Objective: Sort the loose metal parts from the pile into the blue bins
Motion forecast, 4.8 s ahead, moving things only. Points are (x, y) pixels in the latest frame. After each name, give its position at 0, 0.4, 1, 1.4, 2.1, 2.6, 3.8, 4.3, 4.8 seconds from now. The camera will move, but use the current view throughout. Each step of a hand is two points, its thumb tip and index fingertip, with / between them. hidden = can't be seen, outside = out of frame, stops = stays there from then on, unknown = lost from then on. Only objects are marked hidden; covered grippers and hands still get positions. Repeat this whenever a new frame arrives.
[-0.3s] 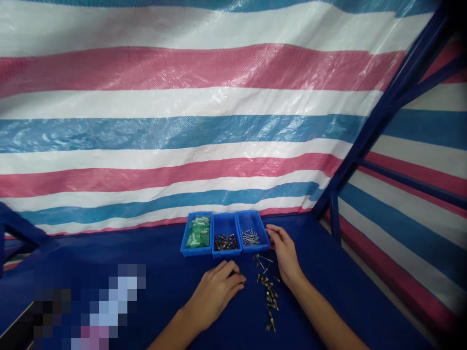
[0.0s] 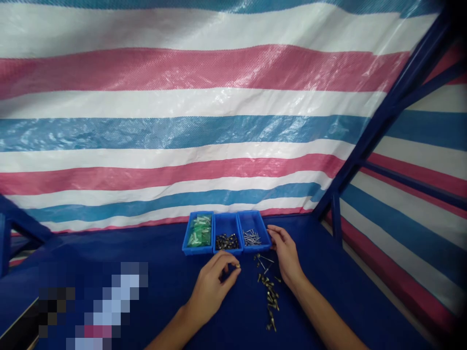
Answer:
small brass screw: (236, 267) (227, 253) (227, 251) (227, 252) (221, 246) hidden hidden hidden hidden
small brass screw: (259, 278) (259, 278) (259, 278) (259, 278) (259, 278) (259, 278) hidden (234, 265) (223, 252)
left hand: (238, 270)/(239, 268) (227, 257)/(226, 254) (227, 256)/(226, 252) (227, 256)/(226, 253) (217, 251)/(223, 243) (245, 284)/(257, 270) (240, 275)/(239, 274) (233, 265)/(236, 263) (221, 254)/(225, 248)

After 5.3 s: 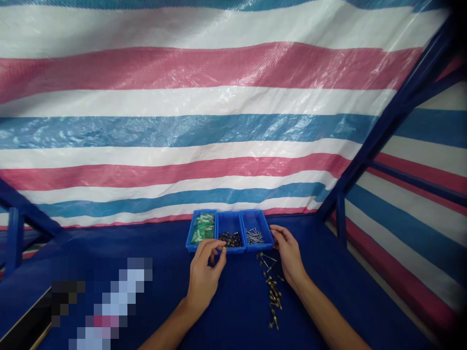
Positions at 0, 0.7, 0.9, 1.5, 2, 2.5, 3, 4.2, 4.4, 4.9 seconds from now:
small brass screw: hidden hidden hidden hidden hidden (242, 272) (238, 259) (227, 251) (226, 250) hidden
left hand: (222, 248)/(224, 243) (220, 247)/(220, 243) (219, 245)/(220, 242) (249, 283)/(261, 269) (254, 292)/(266, 288) (242, 275)/(243, 270) (237, 262)/(240, 257) (229, 252)/(226, 244) (226, 251)/(225, 244) (221, 249)/(229, 239)

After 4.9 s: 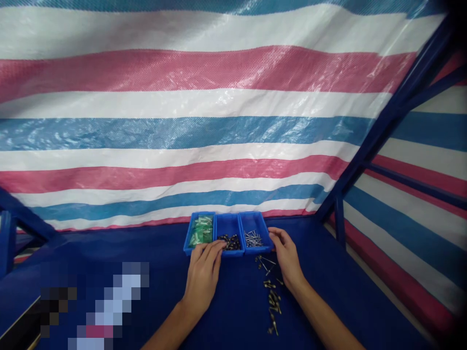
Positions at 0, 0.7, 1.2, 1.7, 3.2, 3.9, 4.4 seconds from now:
left hand: (219, 252)/(227, 243) (258, 295)/(266, 274) (254, 291)/(264, 278) (246, 283)/(260, 271) (231, 260)/(236, 256) (227, 256)/(227, 255) (228, 256)/(228, 254)

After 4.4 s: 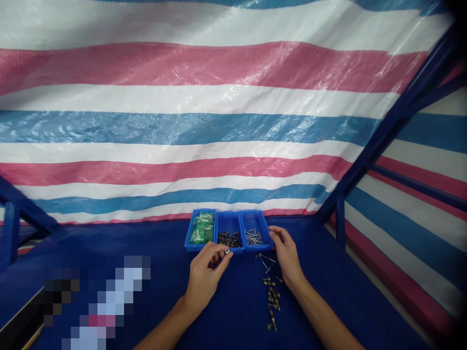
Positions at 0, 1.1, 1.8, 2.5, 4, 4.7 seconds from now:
small brass screw: hidden hidden hidden (240, 268) (228, 246) (226, 245)
left hand: (229, 253)/(229, 251) (271, 329)/(282, 295) (244, 276)/(250, 271) (239, 269)/(243, 271) (224, 252)/(230, 245) (224, 249)/(230, 241)

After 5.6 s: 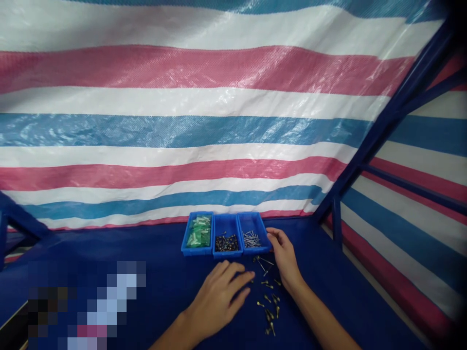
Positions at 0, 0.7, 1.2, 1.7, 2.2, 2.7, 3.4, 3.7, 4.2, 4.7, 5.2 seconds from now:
small brass screw: (260, 304) hidden hidden (247, 292) (241, 277) (233, 263) (224, 250) (221, 247) (221, 246) hidden hidden
left hand: (247, 288)/(256, 275) (244, 286)/(251, 286) (247, 295)/(252, 288) (248, 298)/(254, 289) (244, 281)/(243, 279) (229, 267)/(238, 260) (220, 256)/(226, 248) (216, 252)/(222, 243) (217, 252)/(223, 243) (250, 302)/(255, 282) (243, 296)/(241, 273)

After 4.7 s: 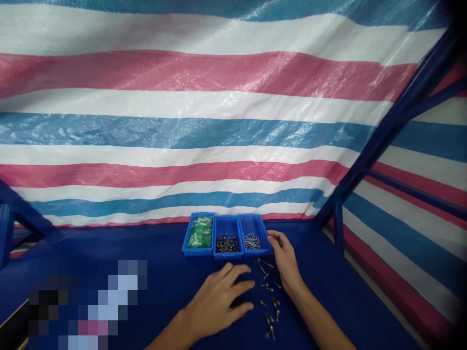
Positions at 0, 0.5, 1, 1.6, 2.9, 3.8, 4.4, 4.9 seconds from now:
small brass screw: hidden hidden hidden hidden (233, 265) (231, 262) (225, 252) hidden
left hand: (250, 304)/(255, 284) (243, 298)/(241, 275) (234, 277)/(234, 279) (239, 274)/(233, 274) (231, 266)/(232, 266) (228, 266)/(236, 259) (222, 256)/(226, 249) (217, 252)/(221, 237)

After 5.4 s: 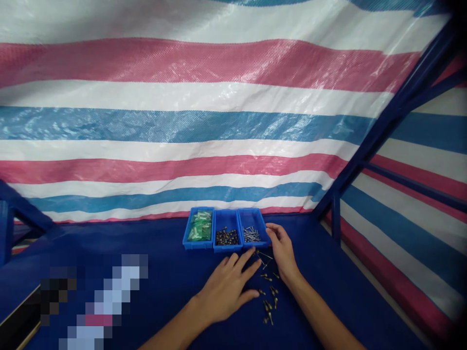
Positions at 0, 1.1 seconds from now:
left hand: (258, 294)/(264, 263) (234, 270)/(234, 267)

